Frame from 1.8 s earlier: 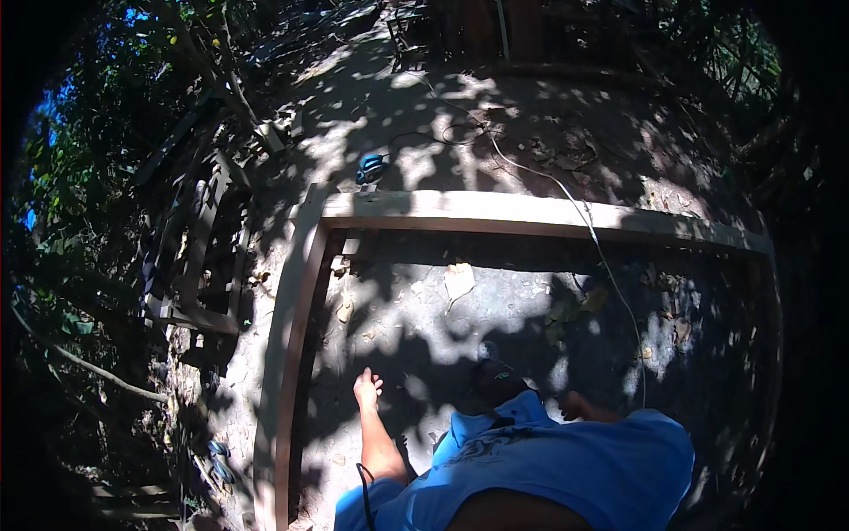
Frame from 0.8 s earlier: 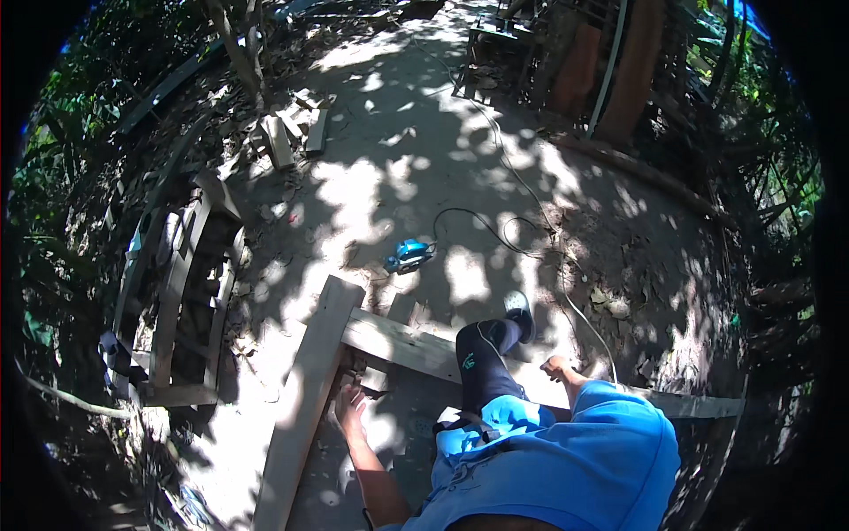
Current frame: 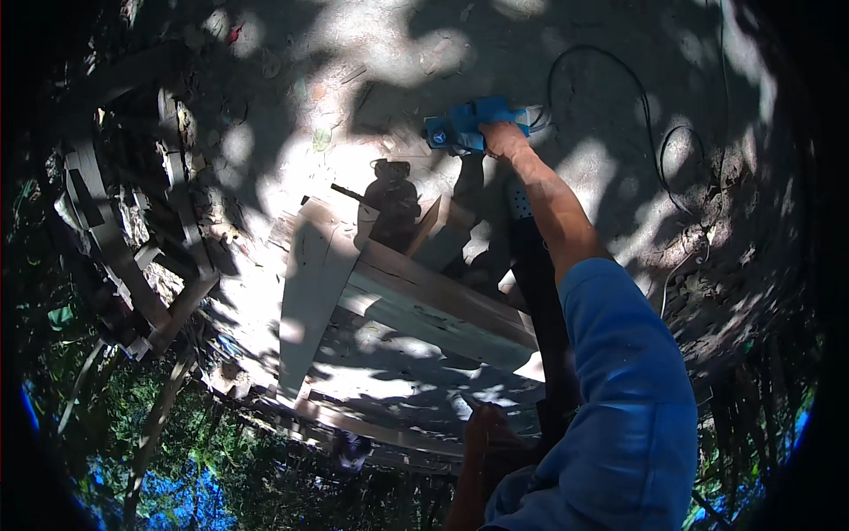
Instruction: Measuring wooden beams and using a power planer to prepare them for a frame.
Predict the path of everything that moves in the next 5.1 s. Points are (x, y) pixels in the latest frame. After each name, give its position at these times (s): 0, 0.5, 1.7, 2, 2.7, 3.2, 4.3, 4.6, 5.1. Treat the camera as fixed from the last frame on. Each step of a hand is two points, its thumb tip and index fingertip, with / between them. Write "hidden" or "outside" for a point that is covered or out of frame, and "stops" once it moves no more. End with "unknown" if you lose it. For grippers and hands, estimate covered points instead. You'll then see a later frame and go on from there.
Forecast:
blue electric hand planer: (475, 126) (589, 285) (408, 468) (363, 457) (391, 449) (395, 456) (434, 505) (433, 500) (409, 483)
white plug on black planer cord: hidden hidden outside outside outside outside (439, 517) (434, 514) (440, 517)
left hand: (489, 411)/(491, 406) (464, 402)/(472, 392) outside outside outside outside (436, 517)/(435, 514) (432, 515)/(431, 512) (442, 520)/(440, 518)
right hand: (487, 142)/(480, 129) (598, 287)/(603, 281) (415, 468)/(412, 466) (389, 457)/(387, 454) (388, 452)/(390, 450) (398, 457)/(396, 455) (436, 508)/(435, 502) (432, 501)/(432, 498) (410, 484)/(411, 482)

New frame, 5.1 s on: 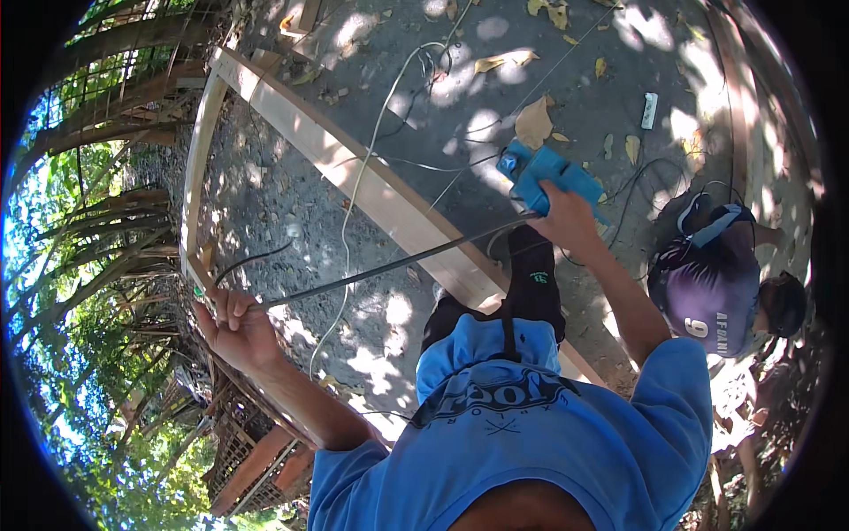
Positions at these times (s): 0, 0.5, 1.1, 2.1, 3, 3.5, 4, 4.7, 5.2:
blue electric hand planer: (550, 181) (586, 181) (619, 180) outside outside outside hidden hidden hidden
white plug on black planer cord: (220, 303) (192, 291) (217, 249) (260, 28) outside outside hidden hidden hidden
left hand: (194, 306)/(206, 296) (163, 293)/(177, 278) (201, 249)/(211, 239) (256, 29)/(266, 25) outside outside unknown
right hand: (532, 220)/(542, 186) (574, 214)/(589, 186) (619, 179)/(630, 173) outside outside outside unknown

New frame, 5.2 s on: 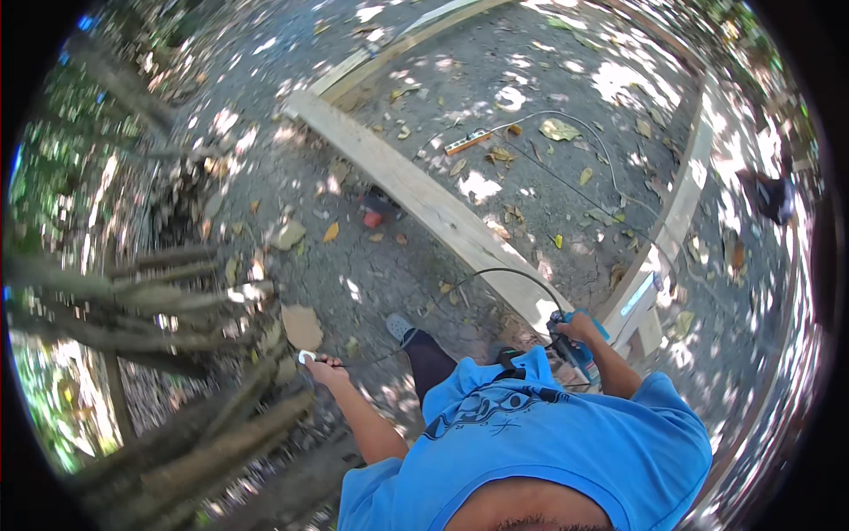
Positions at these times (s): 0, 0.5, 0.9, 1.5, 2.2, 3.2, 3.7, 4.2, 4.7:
blue electric hand planer: (576, 341) (472, 341) (460, 290) (469, 271) (472, 276) (474, 269) (477, 258) (476, 257) (465, 271)
white plug on black planer cord: (306, 357) (332, 169) (385, 124) (447, 111) (455, 151) (455, 151) (456, 150) hidden hidden
left hand: (300, 354)/(315, 353) (330, 165)/(337, 174) (384, 120)/(386, 131) (448, 111)/(441, 121) (456, 149)/(447, 151) (458, 151)/(449, 152) (460, 152)/(449, 152) (482, 194)/(500, 195) (486, 187)/(490, 184)
right hand: (557, 327)/(568, 334) (484, 322)/(482, 339) (462, 271)/(471, 287) (463, 255)/(475, 275) (479, 274)/(484, 283) (480, 266)/(484, 277) (474, 248)/(488, 268) (467, 232)/(472, 250) (472, 249)/(466, 264)

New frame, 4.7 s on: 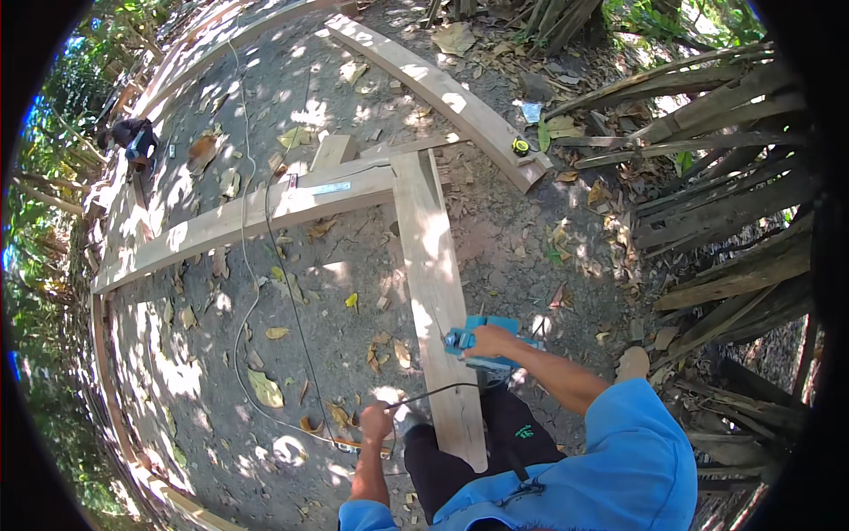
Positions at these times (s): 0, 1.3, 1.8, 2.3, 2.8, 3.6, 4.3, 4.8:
blue electric hand planer: (488, 342) (527, 149) (550, 139) (518, 128) (471, 156) (473, 185) (462, 201) (455, 197)
left hand: (397, 407)/(390, 405) (343, 269)/(325, 283) (412, 207)/(407, 217) (612, 325)/(611, 336) (469, 192)/(463, 199) (396, 209)/(379, 222) (391, 213)/(383, 234) (390, 214)/(381, 233)
right hand: (467, 360)/(481, 349) (539, 136)/(541, 144) (557, 123)/(559, 130) (525, 107)/(526, 116) (496, 145)/(488, 150) (495, 181)/(488, 185) (483, 202)/(477, 206) (475, 201)/(469, 204)

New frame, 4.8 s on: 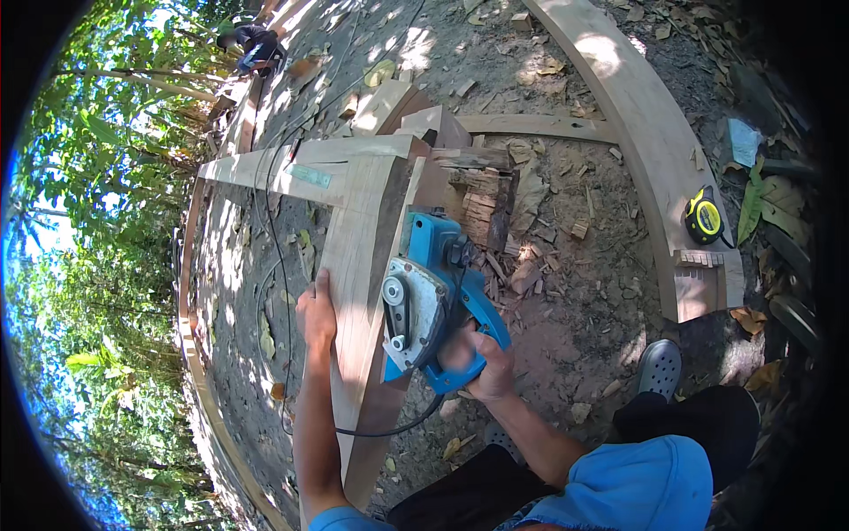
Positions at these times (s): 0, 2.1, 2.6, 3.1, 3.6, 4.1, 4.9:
blue electric hand planer: (435, 303) (434, 295) (445, 238) (457, 200) (474, 207) (434, 290) (456, 196)
right hand: (477, 335)/(468, 328) (468, 344)/(463, 334) (492, 266)/(484, 267) (509, 210)/(496, 220) (542, 225)/(524, 224) (473, 333)/(464, 322) (510, 209)/(498, 217)

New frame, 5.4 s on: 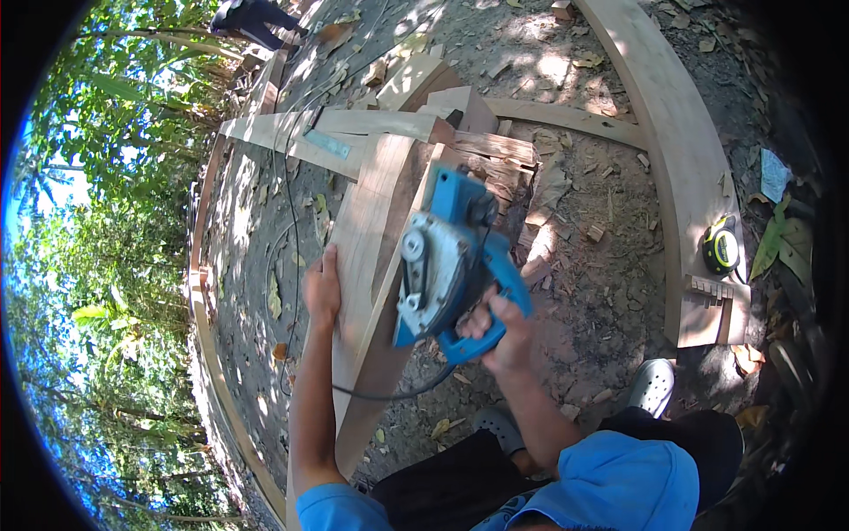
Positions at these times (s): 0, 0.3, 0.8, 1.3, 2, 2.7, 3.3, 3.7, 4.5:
blue electric hand planer: (454, 268) (445, 263) (468, 207) (494, 150) (569, 225) (444, 292) (465, 222) (486, 181) (461, 234)
right hand: (498, 299)/(489, 294) (487, 310)/(476, 299) (519, 230)/(507, 233) (559, 154)/(538, 153) (640, 259)/(619, 239) (480, 345)/(472, 335) (506, 266)/(493, 256) (534, 203)/(519, 196) (504, 280)/(491, 265)

